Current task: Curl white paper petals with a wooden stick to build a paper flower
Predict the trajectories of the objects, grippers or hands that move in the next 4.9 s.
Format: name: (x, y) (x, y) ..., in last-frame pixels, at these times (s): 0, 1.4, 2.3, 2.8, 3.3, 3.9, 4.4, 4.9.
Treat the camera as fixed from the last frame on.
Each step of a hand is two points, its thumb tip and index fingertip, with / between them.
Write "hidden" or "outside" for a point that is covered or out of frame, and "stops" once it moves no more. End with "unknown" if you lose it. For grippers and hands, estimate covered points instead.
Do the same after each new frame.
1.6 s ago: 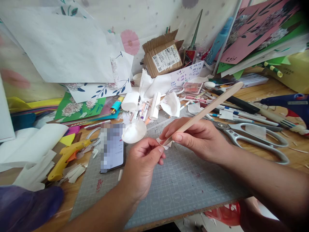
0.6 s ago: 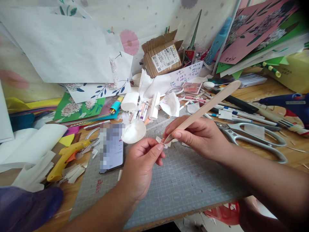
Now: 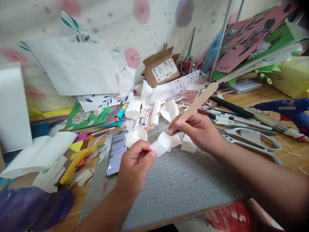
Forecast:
flat wooden craft stick: (194, 108) (193, 118) (197, 122) (198, 122) (201, 123) (201, 122) (200, 125) (199, 126)
small white paper square: (161, 145) (161, 160) (158, 161) (158, 161) (159, 161) (159, 160) (161, 155) (162, 155)
left hand: (153, 150)/(153, 156) (165, 158)/(163, 162) (162, 158)/(162, 166) (163, 157)/(162, 165) (165, 159)/(162, 165) (163, 155)/(161, 163) (163, 159)/(161, 166) (161, 158)/(159, 164)
right hand: (173, 123)/(172, 129) (176, 137)/(169, 139) (173, 145)/(169, 150) (173, 146)/(169, 151) (173, 148)/(171, 155) (173, 148)/(171, 154) (171, 151)/(169, 157) (168, 149)/(166, 154)

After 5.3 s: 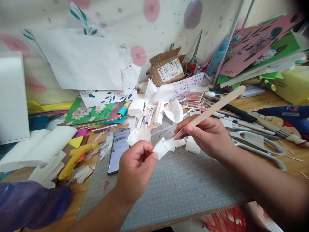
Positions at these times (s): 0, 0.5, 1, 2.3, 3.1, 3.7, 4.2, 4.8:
flat wooden craft stick: (210, 112) (162, 109) (178, 95) (189, 105) (156, 127) (162, 118) (190, 107) (191, 113)
small white paper square: (163, 148) (111, 128) (144, 140) (151, 149) (137, 138) (143, 138) (147, 149) (145, 152)
left hand: (158, 155)/(154, 161) (109, 133)/(105, 138) (137, 140)/(134, 139) (151, 147)/(152, 151) (139, 138)/(139, 144) (144, 138)/(146, 141) (148, 146)/(150, 150) (146, 146)/(148, 149)
right hand: (184, 128)/(179, 131) (140, 128)/(142, 130) (159, 112)/(154, 118) (166, 128)/(163, 133) (152, 141)/(151, 145) (157, 130)/(158, 134) (165, 126)/(161, 129) (164, 136)/(160, 138)

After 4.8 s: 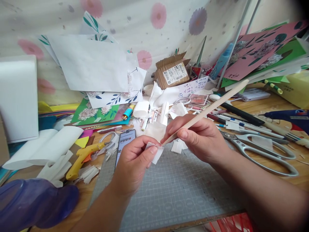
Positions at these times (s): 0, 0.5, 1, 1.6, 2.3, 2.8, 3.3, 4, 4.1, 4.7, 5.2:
flat wooden craft stick: (205, 113) (168, 131) (169, 122) (209, 111) (212, 120) (216, 118) (218, 121) (217, 120) (217, 120) (216, 119) (218, 118)
small white paper square: (155, 152) (129, 134) (139, 137) (150, 146) (151, 148) (152, 151) (150, 148) stops
left hand: (156, 146)/(159, 149) (137, 131)/(130, 129) (148, 133)/(142, 132) (155, 138)/(154, 153) (155, 140)/(155, 153) (159, 146)/(157, 151) (157, 142)/(153, 148) (158, 142)/(154, 149) (158, 142)/(154, 149) (157, 143)/(154, 150) (164, 152)/(157, 147)
right hand: (178, 135)/(173, 137) (159, 145)/(160, 149) (164, 135)/(170, 142) (177, 131)/(173, 132) (172, 146)/(169, 147) (176, 143)/(171, 140) (173, 148)/(170, 147) (172, 147)/(170, 150) (172, 146)/(171, 149) (172, 148)/(169, 148) (175, 142)/(171, 142)

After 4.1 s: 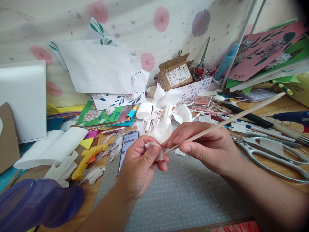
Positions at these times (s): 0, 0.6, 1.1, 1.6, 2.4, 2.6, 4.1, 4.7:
flat wooden craft stick: (224, 123) (224, 122) (226, 121) (227, 122) (223, 121) (223, 120) (222, 118) (220, 129)
small white paper square: (155, 151) (155, 151) (155, 151) (155, 152) (156, 152) (155, 152) (159, 149) (161, 148)
left hand: (163, 145)/(159, 152) (162, 146)/(158, 152) (169, 155)/(162, 149) stops
right hand: (178, 149)/(176, 152) (177, 151)/(175, 151) (180, 145)/(177, 145) (180, 148)/(177, 150) (180, 147)/(178, 147) (181, 149)/(178, 147) (177, 142)/(173, 146) (171, 147)/(167, 153)

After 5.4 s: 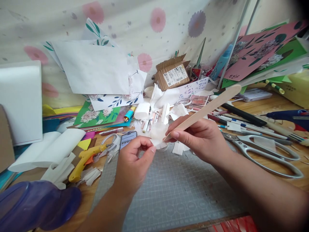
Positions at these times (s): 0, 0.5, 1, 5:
flat wooden craft stick: (202, 113) (191, 107) (182, 110) (202, 108)
small white paper square: (157, 144) (142, 132) hidden hidden
left hand: (152, 146)/(153, 150) (138, 138)/(138, 141) (149, 138)/(154, 141) unknown
right hand: (170, 134)/(170, 137) (170, 122)/(170, 124) (168, 122)/(166, 124) (177, 124)/(173, 125)

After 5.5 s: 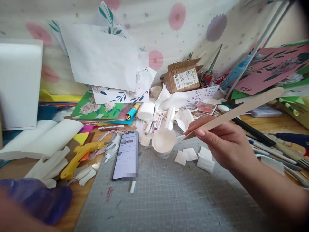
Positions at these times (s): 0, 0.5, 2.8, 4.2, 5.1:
flat wooden craft stick: (233, 114) (240, 117) (191, 146) (202, 135) (203, 145)
small white paper square: (181, 158) (181, 158) (182, 160) (184, 159) (188, 173)
right hand: (196, 132)/(193, 131) (206, 129)/(202, 130) (183, 160)/(185, 164) (186, 154)/(184, 158) (189, 166)/(187, 171)

